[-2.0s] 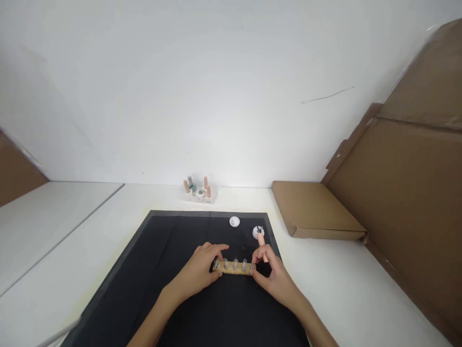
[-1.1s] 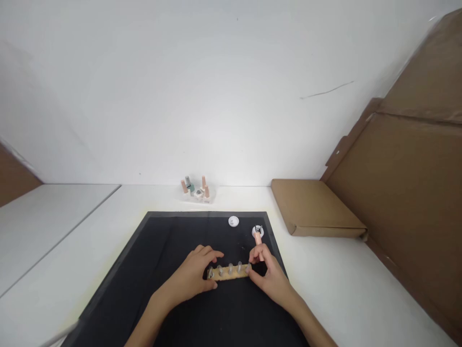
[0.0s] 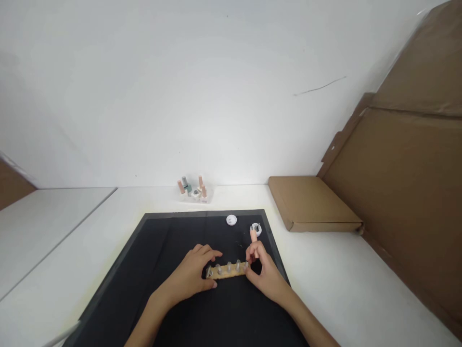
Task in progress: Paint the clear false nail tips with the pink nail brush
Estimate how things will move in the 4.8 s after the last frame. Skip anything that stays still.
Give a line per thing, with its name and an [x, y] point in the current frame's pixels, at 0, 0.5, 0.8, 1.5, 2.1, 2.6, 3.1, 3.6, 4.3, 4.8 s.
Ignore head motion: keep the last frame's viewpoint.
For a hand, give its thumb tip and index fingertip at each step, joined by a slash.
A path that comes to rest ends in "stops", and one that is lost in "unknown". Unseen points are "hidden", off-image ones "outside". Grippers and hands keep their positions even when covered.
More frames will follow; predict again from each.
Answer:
pink nail brush: [254, 241] [255, 241] [255, 241] [260, 239] [251, 242] [266, 258] [262, 285] [255, 271] [258, 254] [256, 250]
small clear nail tip: [247, 264] [248, 264] [248, 264] [245, 260] [244, 259] [247, 272] [241, 301] [243, 303] [249, 278] [247, 270]
left hand: [228, 283]/[240, 258] [231, 283]/[241, 258] [232, 282]/[240, 258] [228, 283]/[237, 258] [222, 278]/[232, 262] [245, 278]/[249, 282] [260, 292]/[267, 302] [259, 304]/[264, 303] [265, 292]/[271, 285] [264, 294]/[267, 274]
right hand: [257, 261]/[256, 251] [257, 261]/[256, 251] [257, 260]/[257, 251] [261, 256]/[261, 247] [258, 257]/[258, 250] [267, 273]/[266, 263] [266, 309]/[263, 304] [262, 290]/[265, 291] [266, 269]/[262, 263] [261, 262]/[259, 255]

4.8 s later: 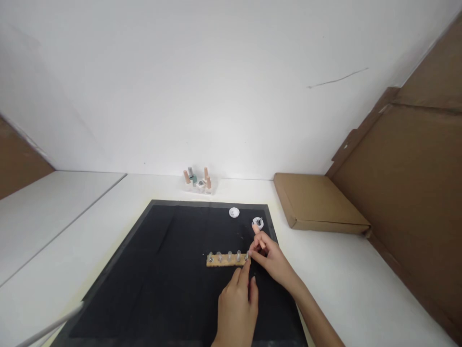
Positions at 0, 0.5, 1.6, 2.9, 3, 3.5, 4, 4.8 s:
pink nail brush: [258, 236] [257, 233] [250, 231] [260, 238] [259, 239] [253, 241] [253, 241] [256, 240]
left hand: [264, 278]/[268, 259] [263, 276]/[266, 257] [253, 279]/[260, 264] [237, 263]/[241, 247] [241, 260]/[241, 247] [241, 253]/[240, 242] [240, 248]/[238, 238] [224, 254]/[220, 221]
right hand: [263, 247]/[261, 242] [261, 248]/[259, 243] [254, 249]/[256, 243] [264, 259]/[264, 250] [262, 261]/[262, 251] [256, 261]/[258, 252] [256, 261]/[258, 252] [259, 263]/[267, 261]

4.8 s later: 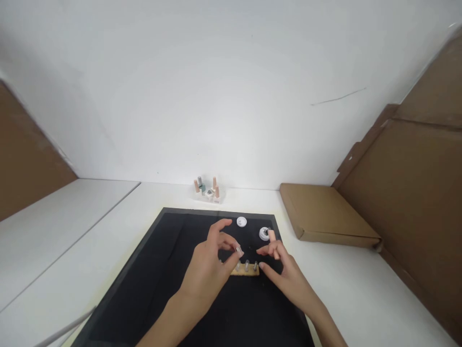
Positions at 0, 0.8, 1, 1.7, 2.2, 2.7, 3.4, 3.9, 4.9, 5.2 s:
pink nail brush: [274, 242] [286, 191] [288, 184] [290, 179] [288, 181] [286, 181] [301, 173] [300, 190] [287, 219] [285, 220]
clear nail tip on metal stand: [239, 251] [256, 244] [260, 238] [272, 222] [275, 222] [277, 222] [267, 212] [244, 188] [245, 183] [245, 184]
left hand: [253, 249]/[248, 225] [275, 238]/[271, 204] [273, 235]/[272, 202] [273, 220]/[282, 206] [278, 215]/[287, 206] [278, 218]/[283, 210] [280, 208]/[269, 200] [270, 191]/[257, 188] [275, 189]/[260, 187] [277, 190]/[262, 187]
right hand: [277, 261]/[283, 259] [283, 230]/[312, 218] [290, 222]/[317, 213] [289, 209]/[309, 199] [291, 211]/[307, 199] [287, 212]/[307, 199] [314, 182]/[318, 185] [310, 187]/[307, 194] [293, 222]/[291, 219] [292, 221]/[290, 219]

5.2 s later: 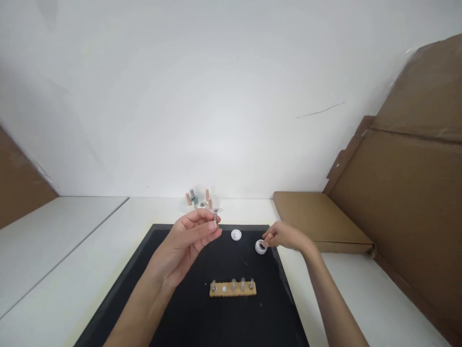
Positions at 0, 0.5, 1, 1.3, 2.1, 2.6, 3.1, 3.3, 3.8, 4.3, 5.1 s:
pink nail brush: [270, 238] [267, 229] [282, 218] [282, 223] [289, 234] [288, 237] [288, 238] [285, 237] [289, 240] [287, 241] [293, 242]
clear nail tip on metal stand: [217, 213] [218, 214] [234, 229] [242, 241] [245, 242] [245, 240] [245, 239] [246, 239] [243, 237] [245, 237] [240, 233]
left hand: [241, 223]/[231, 218] [241, 221]/[233, 219] [251, 239]/[245, 235] [257, 249]/[252, 245] [258, 249]/[255, 246] [258, 246]/[255, 243] [256, 246]/[256, 244] [257, 245]/[257, 243] [255, 244]/[255, 241] [256, 244]/[256, 241] [251, 240]/[249, 238]
right hand: [276, 240]/[275, 237] [276, 224]/[276, 227] [302, 208]/[286, 218] [301, 215]/[287, 221] [305, 233]/[289, 227] [302, 240]/[288, 235] [301, 243]/[284, 231] [298, 244]/[282, 233] [303, 246]/[286, 239] [299, 248]/[281, 238] [300, 248]/[281, 235]

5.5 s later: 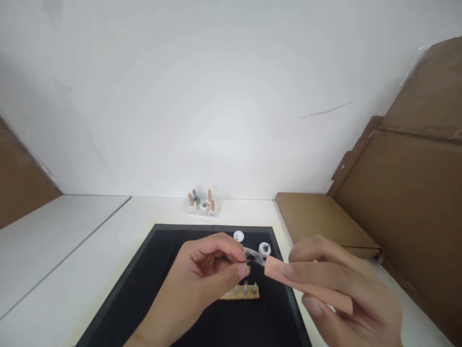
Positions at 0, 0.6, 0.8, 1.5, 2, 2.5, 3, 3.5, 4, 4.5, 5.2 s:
pink nail brush: [305, 283] [311, 285] [315, 286] [315, 279] [303, 276] [305, 272] [306, 268] [302, 278] [314, 281] [306, 285] [311, 295]
clear nail tip on metal stand: [253, 256] [247, 255] [240, 257] [244, 274] [254, 276] [253, 281] [248, 290] [250, 293] [244, 293] [251, 295] [256, 292]
left hand: [267, 265]/[265, 265] [262, 264]/[256, 264] [255, 264]/[251, 265] [249, 267]/[261, 278] [251, 265]/[268, 278] [248, 272]/[265, 288] [252, 289]/[268, 300] [251, 287]/[267, 295] [244, 282]/[264, 296] [249, 279]/[276, 295] [255, 289]/[275, 303]
right hand: [312, 287]/[293, 273] [323, 291]/[295, 270] [331, 295]/[302, 272] [336, 285]/[321, 268] [326, 275]/[314, 275] [323, 267]/[312, 269] [333, 275]/[319, 260] [329, 286]/[317, 277] [343, 286]/[330, 282] [336, 296]/[325, 297] [335, 307]/[327, 309]

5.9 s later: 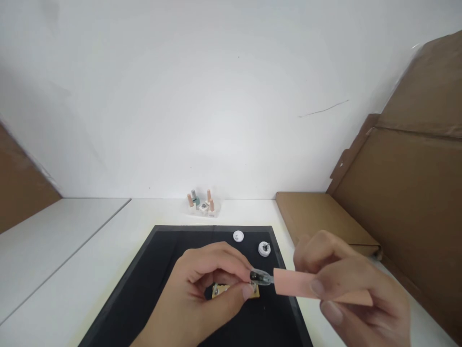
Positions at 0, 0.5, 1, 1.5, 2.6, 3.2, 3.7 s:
pink nail brush: [318, 288] [324, 289] [321, 289] [325, 290] [329, 295] [323, 296] [327, 293]
clear nail tip on metal stand: [261, 278] [257, 274] [254, 270] [247, 271] [245, 286] [253, 291] [247, 295]
left hand: [265, 286]/[276, 290] [263, 285]/[269, 285] [265, 280]/[264, 278] [259, 278]/[257, 277] [256, 281]/[261, 283] [254, 273]/[279, 286] [246, 278]/[267, 294]
right hand: [339, 300]/[329, 301] [341, 296]/[332, 303] [332, 291]/[331, 310] [347, 293]/[337, 309] [347, 298]/[339, 314] [350, 310]/[340, 315] [356, 304]/[341, 310]

